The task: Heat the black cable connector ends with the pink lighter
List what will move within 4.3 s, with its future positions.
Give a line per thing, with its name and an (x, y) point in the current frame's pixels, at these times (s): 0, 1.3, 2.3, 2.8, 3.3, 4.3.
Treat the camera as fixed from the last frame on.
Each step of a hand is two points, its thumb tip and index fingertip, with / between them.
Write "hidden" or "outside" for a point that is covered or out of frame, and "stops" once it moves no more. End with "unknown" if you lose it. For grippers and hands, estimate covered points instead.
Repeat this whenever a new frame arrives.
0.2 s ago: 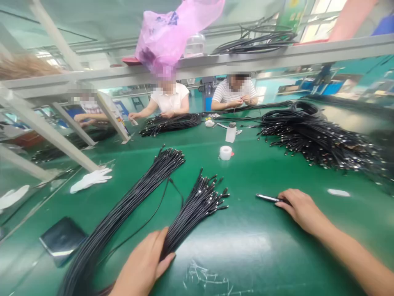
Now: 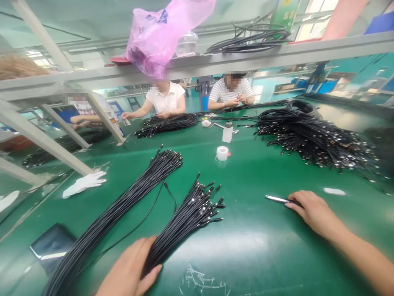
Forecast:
bundle of black cables: (180, 225) (187, 195) (186, 199) (187, 197) stops
black pen: (287, 201) (296, 204) stops
left hand: (160, 263)/(160, 238) (194, 210)/(195, 205) (212, 212)/(210, 213) (213, 214)/(209, 215) stops
right hand: (285, 203)/(288, 202) (230, 186)/(230, 190) (215, 207)/(212, 199) (210, 211)/(209, 208) (210, 212)/(210, 211) (216, 200)/(217, 203)

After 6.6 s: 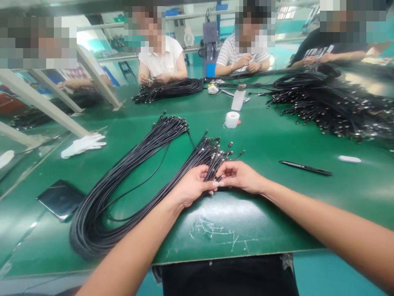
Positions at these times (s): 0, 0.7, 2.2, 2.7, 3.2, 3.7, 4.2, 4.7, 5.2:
left hand: (226, 184)/(218, 177) (226, 183)/(220, 179) (224, 178)/(218, 182) (224, 175)/(219, 178) (226, 184)/(218, 179) (225, 179)/(219, 180) (227, 186)/(222, 180) (228, 186)/(222, 182) (219, 179)/(217, 174)
right hand: (219, 186)/(218, 178) (227, 184)/(221, 179) (234, 161)/(233, 164) (235, 165)/(229, 159) (232, 168)/(228, 161) (230, 176)/(227, 168) (228, 178)/(225, 175) (227, 177)/(235, 181) (237, 197)/(229, 197)

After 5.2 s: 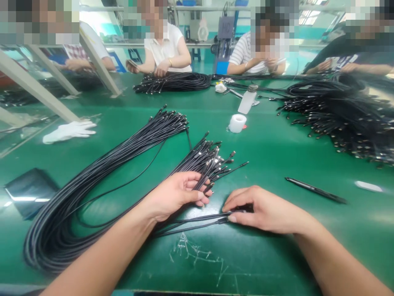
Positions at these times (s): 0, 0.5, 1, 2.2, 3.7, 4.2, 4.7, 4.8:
left hand: (212, 196)/(211, 187) (214, 199)/(209, 191) (217, 205)/(211, 192) (205, 189)/(203, 184) (213, 216)/(206, 198) (214, 214)/(205, 197) stops
right hand: (231, 220)/(222, 218) (217, 269)/(213, 271) (216, 209)/(217, 202) (214, 215)/(217, 224) (210, 213)/(212, 208) (213, 205)/(209, 204) (217, 198)/(208, 200) (217, 198)/(209, 200)

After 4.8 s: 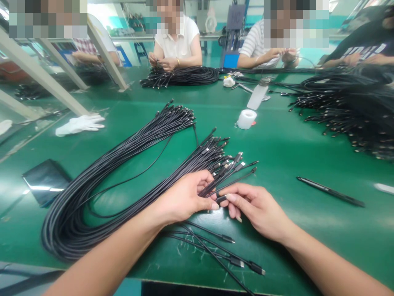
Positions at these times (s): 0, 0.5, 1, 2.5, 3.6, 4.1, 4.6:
bundle of black cables: (196, 163) (196, 163) (197, 161) (198, 162) (197, 161) (193, 162) (182, 169)
left hand: (226, 210)/(214, 193) (221, 211)/(214, 193) (225, 195)/(215, 190) (227, 199)/(217, 194) (228, 197)/(220, 194) (219, 188)/(215, 188) (213, 185)/(210, 186)
right hand: (226, 194)/(218, 196) (224, 203)/(219, 197) (235, 178)/(230, 184) (239, 181)/(236, 178) (238, 182)/(235, 178) (267, 158)/(268, 150) unknown

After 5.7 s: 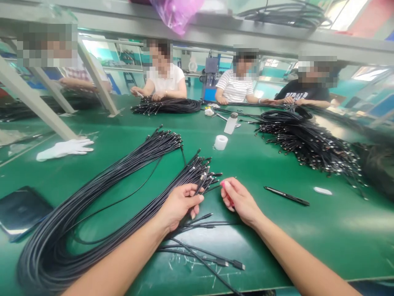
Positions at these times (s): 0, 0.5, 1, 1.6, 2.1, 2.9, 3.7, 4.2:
pink lighter: (227, 191) (227, 194) (231, 187) (223, 190) (250, 176) (233, 188) (246, 177) (234, 180)
left hand: (208, 197)/(205, 192) (207, 195)/(195, 195) (209, 196)/(193, 197) (211, 200)/(196, 199) stops
right hand: (224, 180)/(222, 186) (224, 182)/(221, 186) (228, 176)/(221, 188) (221, 181)/(215, 194) (254, 163)/(242, 169) (229, 178)/(221, 180) (247, 163)/(239, 169) (219, 186)/(221, 179)

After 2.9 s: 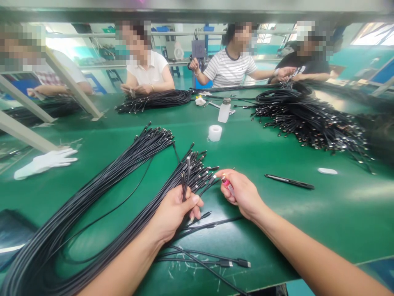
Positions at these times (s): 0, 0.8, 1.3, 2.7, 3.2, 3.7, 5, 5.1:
pink lighter: (228, 186) (243, 171) (228, 177) (255, 169) stops
left hand: (203, 196)/(190, 200) (204, 196)/(190, 200) (206, 198)/(192, 202) (211, 213)/(208, 204) (200, 199)/(198, 196) (195, 197)/(193, 199) (204, 197)/(199, 195) (206, 199)/(199, 197)
right hand: (225, 174)/(217, 176) (242, 154)/(235, 161) (213, 185)/(216, 176) (222, 191)/(216, 191) (216, 240)/(214, 244) (202, 221)/(209, 230) (205, 219)/(211, 221) (205, 221)/(211, 224)

